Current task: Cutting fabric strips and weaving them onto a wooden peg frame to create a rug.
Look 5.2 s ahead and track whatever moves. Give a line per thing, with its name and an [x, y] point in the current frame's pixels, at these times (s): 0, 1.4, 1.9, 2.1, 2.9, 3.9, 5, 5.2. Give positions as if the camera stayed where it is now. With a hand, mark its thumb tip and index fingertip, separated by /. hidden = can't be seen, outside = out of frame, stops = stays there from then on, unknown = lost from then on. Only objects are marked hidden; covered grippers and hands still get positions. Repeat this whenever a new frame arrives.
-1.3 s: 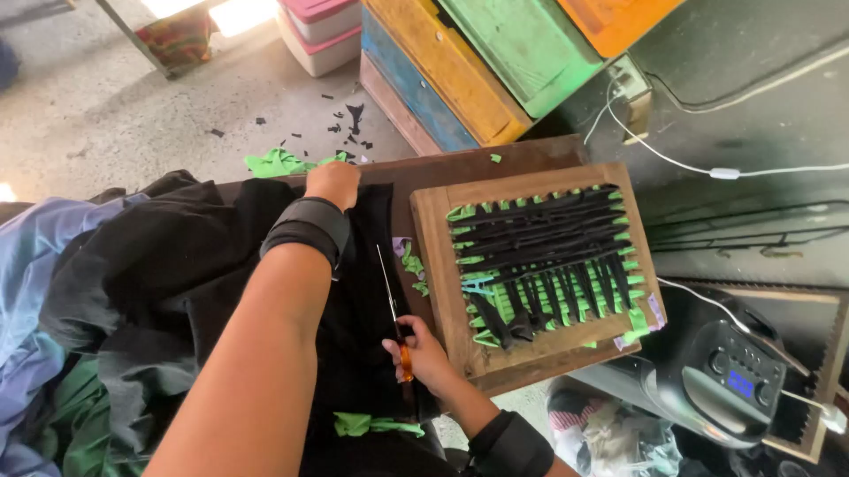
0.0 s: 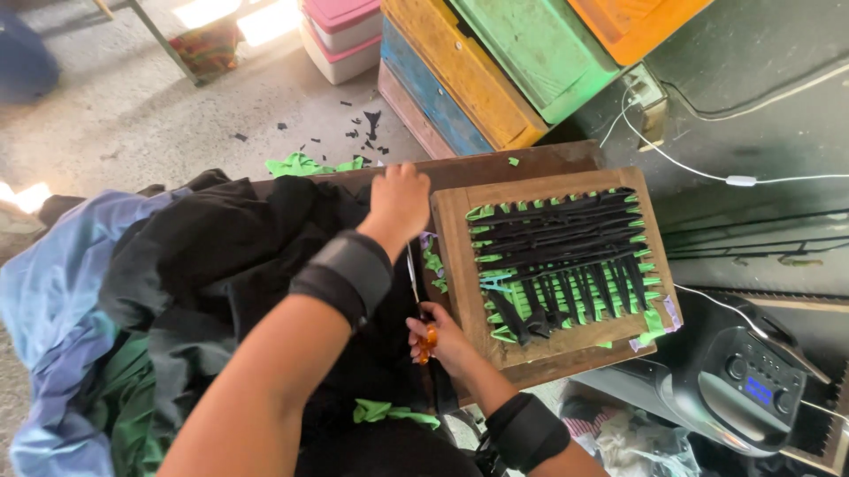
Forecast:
orange-handled scissors: [421, 310] [423, 292] [424, 275] [420, 276] [418, 270] [420, 260] [415, 234] [414, 232]
large black fabric: [252, 278] [280, 304] [281, 296] [274, 301] [277, 305] [275, 299] stops
left hand: [419, 197]/[418, 188] [417, 398]/[445, 351] [409, 391]/[446, 353] [423, 396]/[446, 349] [420, 375]/[431, 327] [418, 378]/[438, 332] stops
right hand: [409, 321]/[416, 305] [414, 302]/[421, 301] [414, 285]/[420, 283] [414, 286]/[422, 288] [409, 278]/[419, 280] [406, 269]/[417, 265] [403, 243]/[412, 243] [403, 240]/[412, 242]

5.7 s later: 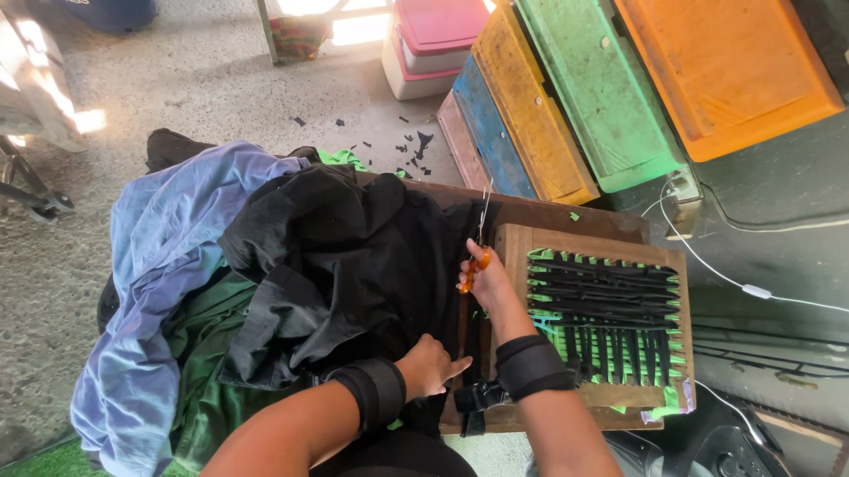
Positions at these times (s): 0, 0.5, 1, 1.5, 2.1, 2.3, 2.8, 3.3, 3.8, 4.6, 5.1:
orange-handled scissors: [479, 240] [483, 230] [480, 229] [536, 229] [571, 335] [595, 343] [664, 348] [652, 361] [525, 429] [492, 458] outside
large black fabric: [348, 276] [348, 277] [354, 275] [354, 288] [340, 298] [340, 298] [341, 286] [337, 287] [350, 274] [345, 278] [336, 269]
black fabric strip: [474, 338] [474, 338] [474, 338] [485, 351] [519, 357] [536, 351] [549, 338] stops
left hand: [441, 392]/[471, 358] [442, 393]/[473, 360] [444, 390]/[467, 357] [464, 388]/[467, 372] [531, 357]/[538, 353] [562, 370]/[572, 366] [442, 350]/[456, 314] [460, 321]/[464, 262] [455, 362]/[476, 314] [454, 376]/[469, 336] [466, 372]/[477, 372]
right hand: [468, 241]/[474, 249] [477, 226]/[478, 244] [472, 223]/[475, 237] [529, 241]/[521, 238] [536, 365]/[560, 339] [575, 371]/[578, 346] [636, 359]/[676, 342] [624, 393]/[648, 363] outside/[534, 433] outside/[496, 459] outside

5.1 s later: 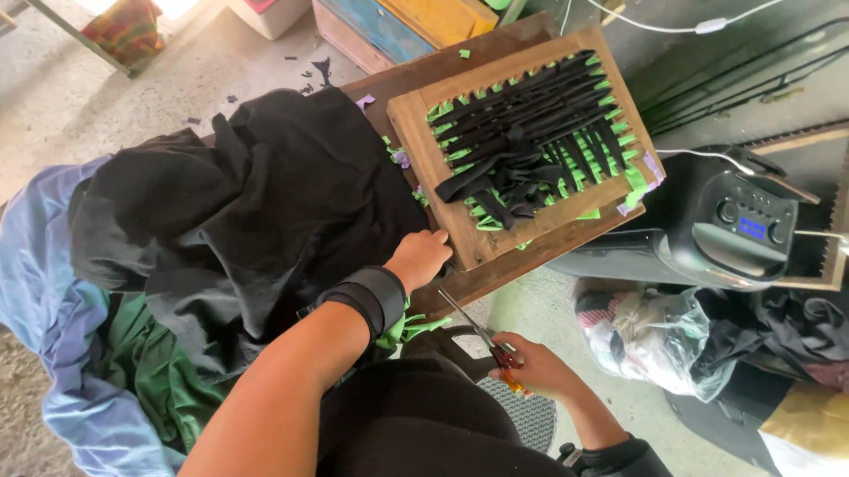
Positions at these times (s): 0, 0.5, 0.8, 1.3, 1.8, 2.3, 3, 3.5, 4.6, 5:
orange-handled scissors: [483, 337] [469, 331] [468, 333] [466, 329] [463, 325] [456, 321] [449, 317] [449, 316] [440, 301] [450, 294]
left hand: [436, 255]/[447, 250] [435, 261]/[444, 250] [441, 262]/[450, 265] [422, 261]/[439, 264] [424, 272]/[441, 270] [421, 279]/[444, 271] [420, 278]/[444, 270] [419, 276]/[443, 268] [420, 264]/[438, 259] [412, 300]/[425, 281]
right hand: [489, 375]/[492, 337] [472, 368]/[476, 332] [467, 365]/[471, 329] [469, 352]/[465, 327] [463, 352]/[461, 326] [454, 348]/[456, 324] [441, 337]/[447, 320] [438, 334]/[448, 321] [431, 322]/[443, 308] [447, 319]/[455, 314]

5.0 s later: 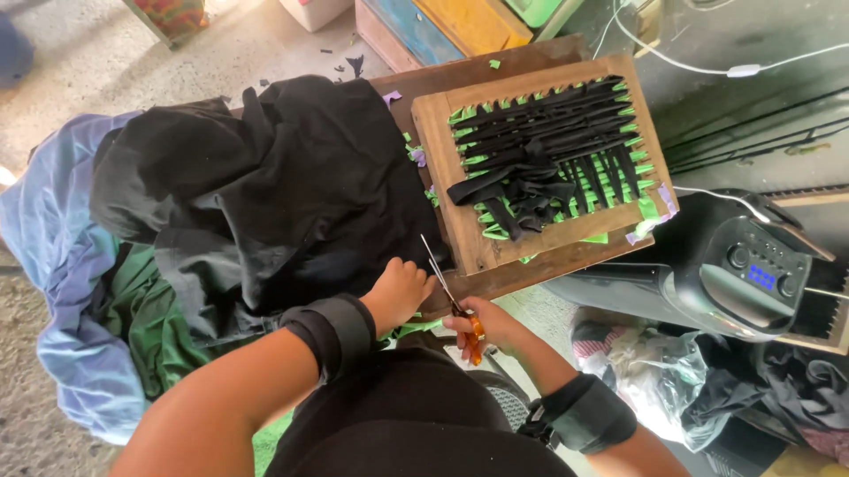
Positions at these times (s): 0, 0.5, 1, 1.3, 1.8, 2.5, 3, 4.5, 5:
orange-handled scissors: [450, 297] [448, 300] [447, 297] [447, 299] [445, 295] [440, 277] [437, 272] [426, 254] [432, 251]
left hand: [411, 298]/[427, 281] [418, 314]/[428, 267] [422, 315]/[421, 274] [421, 318]/[424, 276] [415, 317]/[433, 274] [415, 318]/[436, 275] [417, 325]/[433, 287] [415, 312]/[420, 298] [427, 316]/[426, 287]
right hand: [444, 321]/[453, 318] [444, 320]/[451, 325] [442, 318]/[450, 322] [443, 324]/[450, 320] [437, 319]/[446, 317] [428, 301]/[436, 297] [427, 294]/[436, 287] [416, 274]/[430, 267] [425, 271]/[435, 266]

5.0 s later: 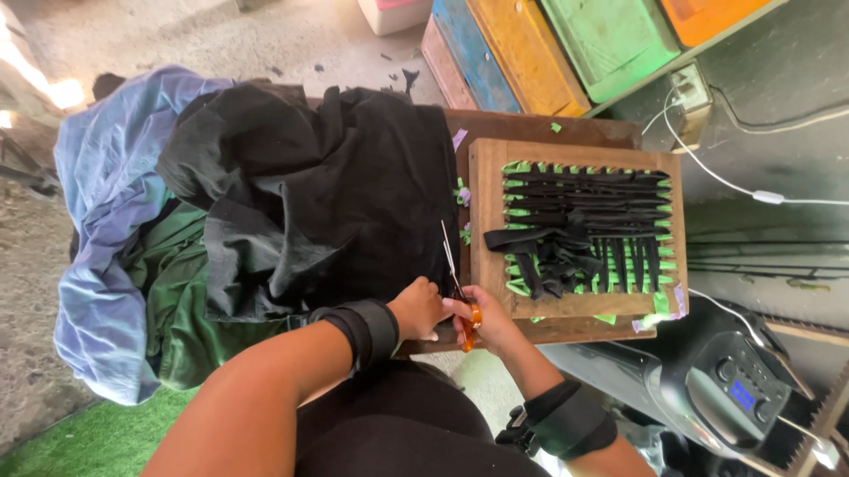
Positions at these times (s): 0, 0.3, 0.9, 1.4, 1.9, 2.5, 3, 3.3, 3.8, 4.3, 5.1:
orange-handled scissors: [455, 281] [455, 284] [443, 278] [443, 268] [446, 263] [443, 251] [447, 257] [441, 248] [443, 245] [442, 241] [442, 234]
left hand: [430, 341]/[435, 312] [440, 303]/[445, 265] [429, 302]/[448, 264] [421, 308]/[448, 274] [418, 312]/[425, 299] [415, 320]/[426, 304] [433, 277]/[449, 243] [429, 277]/[442, 243] [430, 281]/[434, 263] [427, 289]/[428, 281] [421, 295]/[432, 281]
right hand: [445, 299]/[453, 296] [445, 301]/[451, 295] [430, 295]/[441, 291] [433, 285]/[440, 284] [433, 275]/[442, 277] [430, 262]/[439, 264] [435, 273]/[445, 272] [429, 264]/[441, 262] [430, 261]/[439, 261] [430, 253]/[438, 256] [428, 244]/[437, 245]

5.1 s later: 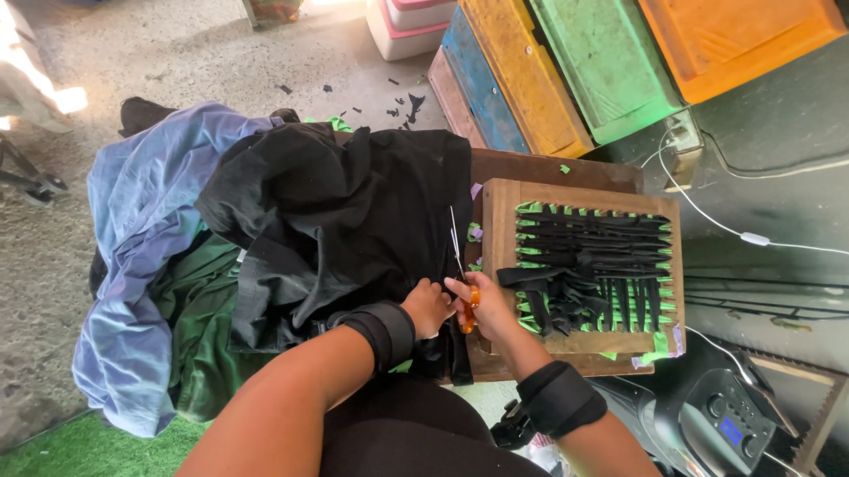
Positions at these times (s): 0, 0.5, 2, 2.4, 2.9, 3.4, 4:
orange-handled scissors: [460, 269] [457, 272] [459, 267] [458, 261] [459, 253] stops
left hand: [433, 326]/[445, 311] [441, 298]/[454, 258] [445, 299]/[450, 266] [442, 298]/[438, 283] [440, 303]/[437, 286] [441, 308]/[433, 293] [439, 314]/[433, 293]
right hand: [448, 279]/[454, 278] [447, 286]/[452, 287] [449, 277]/[454, 282] [446, 270]/[451, 278] [446, 259]/[451, 269] [445, 252]/[450, 262] [446, 249]/[455, 254]

